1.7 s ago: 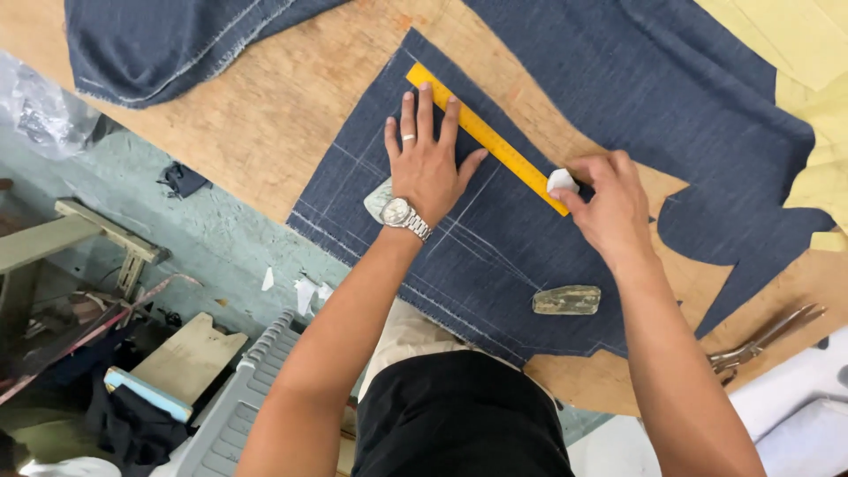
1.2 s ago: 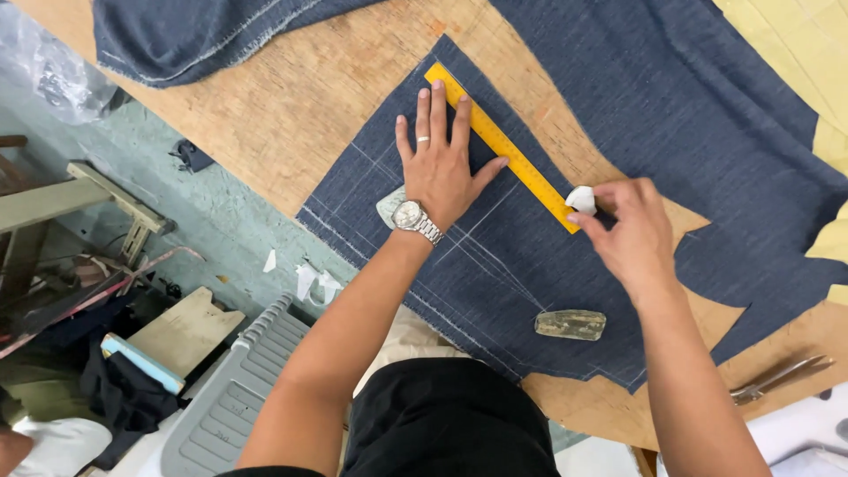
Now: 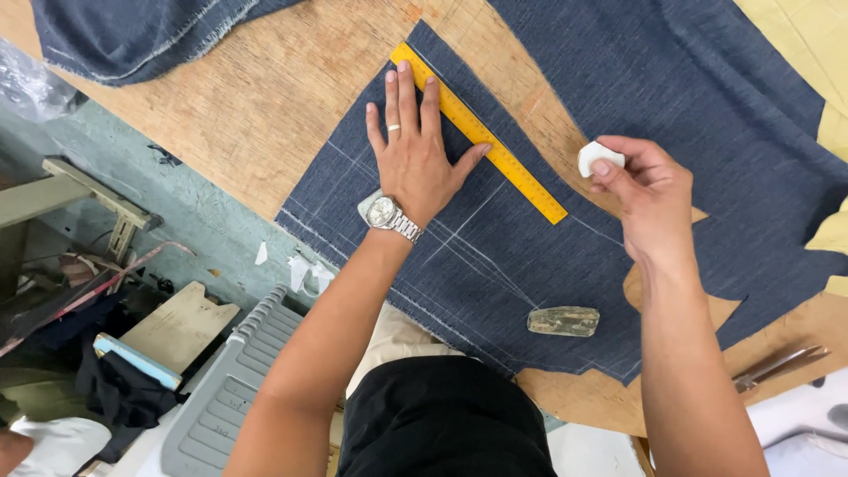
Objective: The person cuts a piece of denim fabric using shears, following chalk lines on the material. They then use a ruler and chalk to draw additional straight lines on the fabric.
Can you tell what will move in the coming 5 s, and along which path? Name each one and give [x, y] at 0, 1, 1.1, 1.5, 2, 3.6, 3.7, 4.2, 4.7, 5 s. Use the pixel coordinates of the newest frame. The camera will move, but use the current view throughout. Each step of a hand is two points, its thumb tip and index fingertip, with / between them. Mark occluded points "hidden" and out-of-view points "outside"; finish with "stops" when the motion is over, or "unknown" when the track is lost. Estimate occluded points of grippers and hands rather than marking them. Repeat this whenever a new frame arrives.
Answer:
yellow ruler: [478, 133] [468, 121] [467, 121] [480, 125] [477, 123] [490, 144] [490, 144] [489, 145] [520, 183] [523, 187]
white tailor's chalk: [600, 159] [450, 66] [426, 41] [522, 67] [476, 63] hidden [478, 67] [515, 115] [520, 112] [536, 137]
left hand: [494, 142]/[430, 76] [481, 133]/[426, 70] [483, 127]/[427, 68] [491, 132]/[431, 68] [488, 132]/[432, 66] [508, 149]/[445, 88] [508, 150]/[444, 90] [506, 149]/[445, 88] [528, 189]/[486, 129] [529, 188]/[486, 130]
right hand: [595, 161]/[601, 142] [448, 67]/[449, 56] [425, 43]/[425, 32] [524, 69]/[520, 51] [466, 69]/[466, 57] unknown

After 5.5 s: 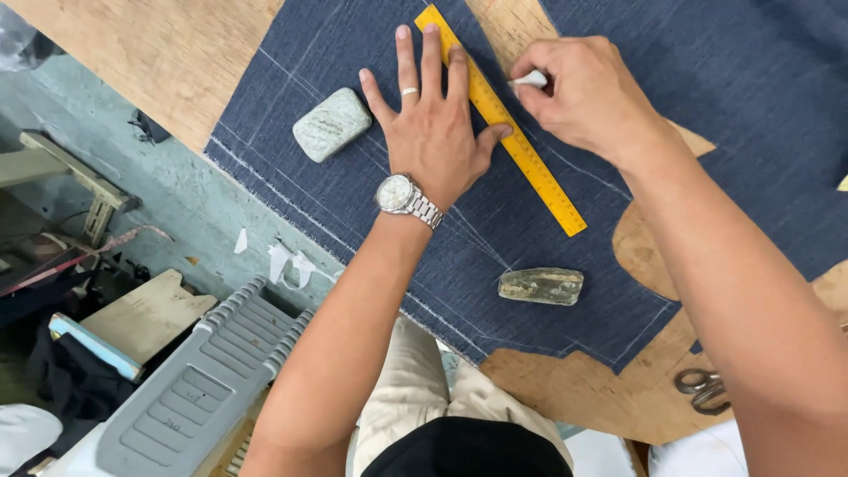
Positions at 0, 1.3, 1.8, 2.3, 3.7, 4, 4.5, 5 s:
yellow ruler: [501, 121] [572, 178] [569, 179] [604, 195] [642, 219] [645, 220] [647, 220] [627, 206]
white tailor's chalk: [531, 80] [554, 106] [580, 132] [588, 135] [631, 161] [640, 164] [664, 192] [717, 275]
left hand: [509, 129]/[458, 48] [582, 178]/[510, 132] [578, 180]/[510, 147] [606, 195]/[535, 169] [638, 224]/[579, 192] [645, 222]/[581, 193] [644, 220]/[582, 182] [495, 298]/[467, 236]
right hand: [525, 89]/[519, 86] [548, 112]/[536, 107] [573, 139]/[564, 132] [586, 147]/[574, 140] [625, 168]/[611, 162] [627, 171]/[615, 166] [666, 196]/[658, 190] [696, 264]/[714, 248]

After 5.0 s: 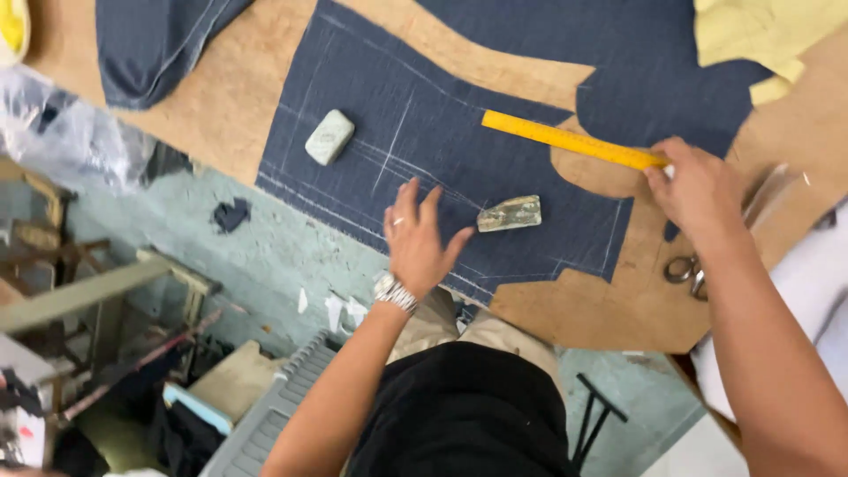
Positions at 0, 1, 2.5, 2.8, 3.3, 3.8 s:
yellow ruler: [575, 140] [589, 238] [586, 233] stops
white tailor's chalk: [669, 171] [600, 319] [633, 281] [636, 280] [608, 257] [605, 254]
left hand: [473, 226]/[439, 185] [544, 281]/[558, 239] [581, 268]/[596, 206] stops
right hand: [648, 167]/[658, 150] [576, 308]/[582, 302] [629, 277]/[638, 275] [632, 276]/[641, 274] [606, 257]/[612, 250] [606, 248]/[608, 242]

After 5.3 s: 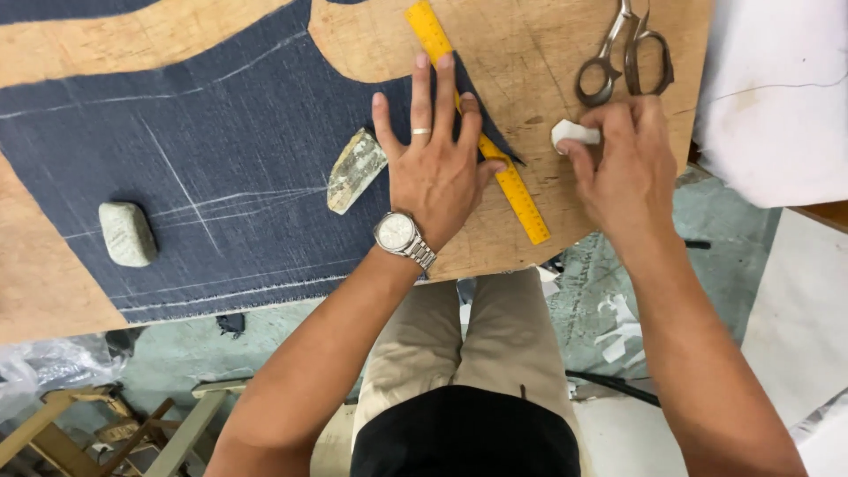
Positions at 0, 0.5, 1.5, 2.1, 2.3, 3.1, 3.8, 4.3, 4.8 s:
yellow ruler: [478, 122] [477, 125] [477, 121] [479, 128] [479, 132] [533, 150] [591, 179] outside outside
white tailor's chalk: [574, 134] [546, 120] [477, 49] [538, 174] [586, 198] hidden hidden hidden hidden
chalk-marked cut denim panel: [236, 179] [236, 179] [236, 179] [236, 179] [236, 179] [236, 179] [255, 178] [249, 180] [255, 185]
left hand: [500, 165]/[466, 103] [497, 150]/[466, 111] [496, 150]/[465, 99] [498, 149]/[463, 99] [496, 148]/[466, 92] [344, 325]/[319, 275] [515, 144]/[505, 142] [422, 182]/[423, 179] [418, 182]/[414, 175]
right hand: [564, 141]/[590, 127] [543, 122]/[544, 115] [481, 56]/[476, 45] [545, 175]/[535, 167] [576, 183]/[577, 182] [544, 221]/[564, 212] [626, 252]/[637, 238] [530, 62]/[544, 48] [546, 74]/[557, 59]

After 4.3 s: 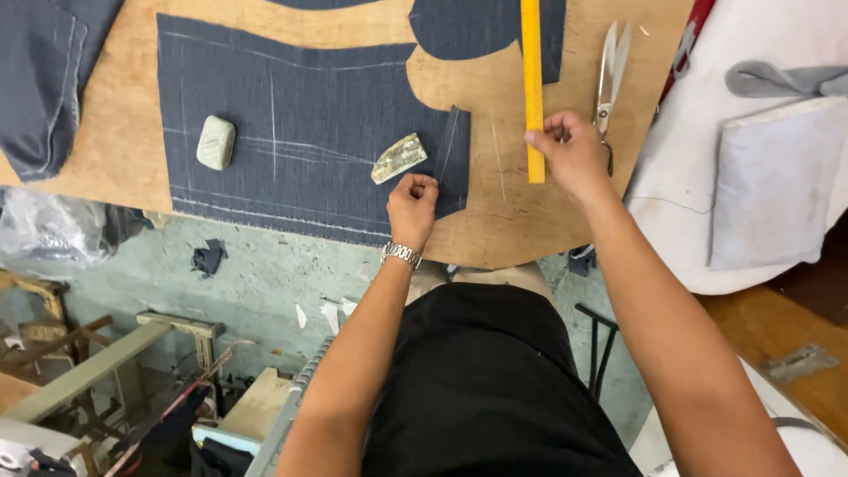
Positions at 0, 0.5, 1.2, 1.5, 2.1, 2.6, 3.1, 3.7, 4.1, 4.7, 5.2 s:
yellow ruler: [533, 80] [533, 90] [581, 185] [570, 188] [466, 203] [464, 175] stops
white tailor's chalk: hidden hidden hidden hidden hidden [390, 280] [431, 249] [479, 230] stops
chalk-marked cut denim panel: [307, 140] [310, 146] [321, 142] [321, 142] [321, 142] [321, 142] [321, 142] [321, 142] [331, 146] [336, 145] [342, 147]
long mottled stone weight: [399, 158] [399, 158] [398, 151] [397, 151] [384, 129] [379, 128] stops
left hand: [433, 187]/[433, 185] [430, 184]/[428, 179] [420, 181]/[403, 135] [401, 171]/[397, 130] [379, 146]/[405, 113] [434, 192]/[486, 179] [419, 178]/[477, 174] stops
right hand: [528, 134]/[540, 130] [537, 146]/[547, 140] [550, 238]/[560, 239] [528, 238]/[537, 239] [409, 213]/[417, 221] [406, 259]/[410, 259] [436, 242]/[454, 240] [421, 239]/[421, 244] [401, 228]/[401, 234] [395, 219]/[395, 228] [388, 182]/[389, 193]

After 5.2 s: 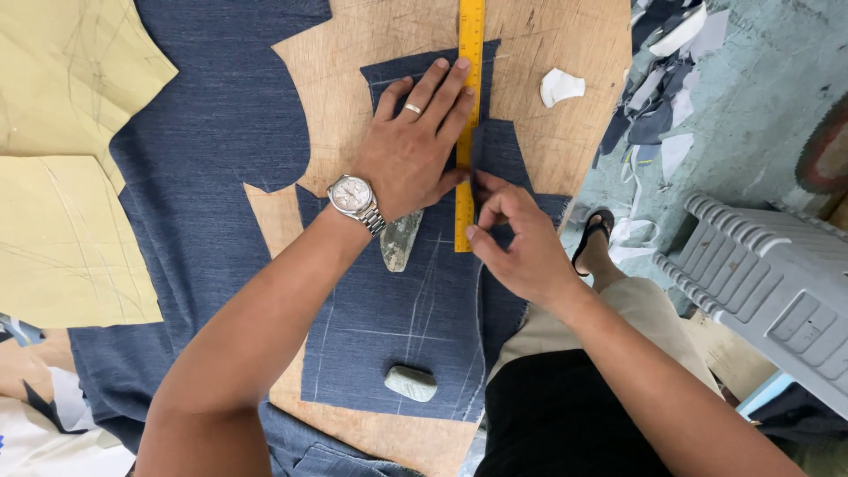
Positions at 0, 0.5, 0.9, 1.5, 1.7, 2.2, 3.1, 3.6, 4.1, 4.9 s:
white tailor's chalk: [562, 87] [562, 87] [562, 87] [562, 87] [562, 87] [562, 87] [528, 121] [494, 139] [549, 128] [505, 143]
left hand: [466, 174]/[473, 92] [462, 163]/[491, 112] [443, 151]/[476, 108] [469, 141]/[479, 113] [466, 134]/[477, 110] [468, 145]/[477, 95] stops
right hand: [470, 231]/[485, 232] [463, 222]/[477, 225] [444, 230]/[463, 222] [437, 233]/[453, 198] [436, 232]/[454, 202] [436, 232]/[455, 212] [520, 124]/[543, 116] [493, 144]/[500, 137] [542, 129]/[545, 124] [499, 144]/[502, 145]

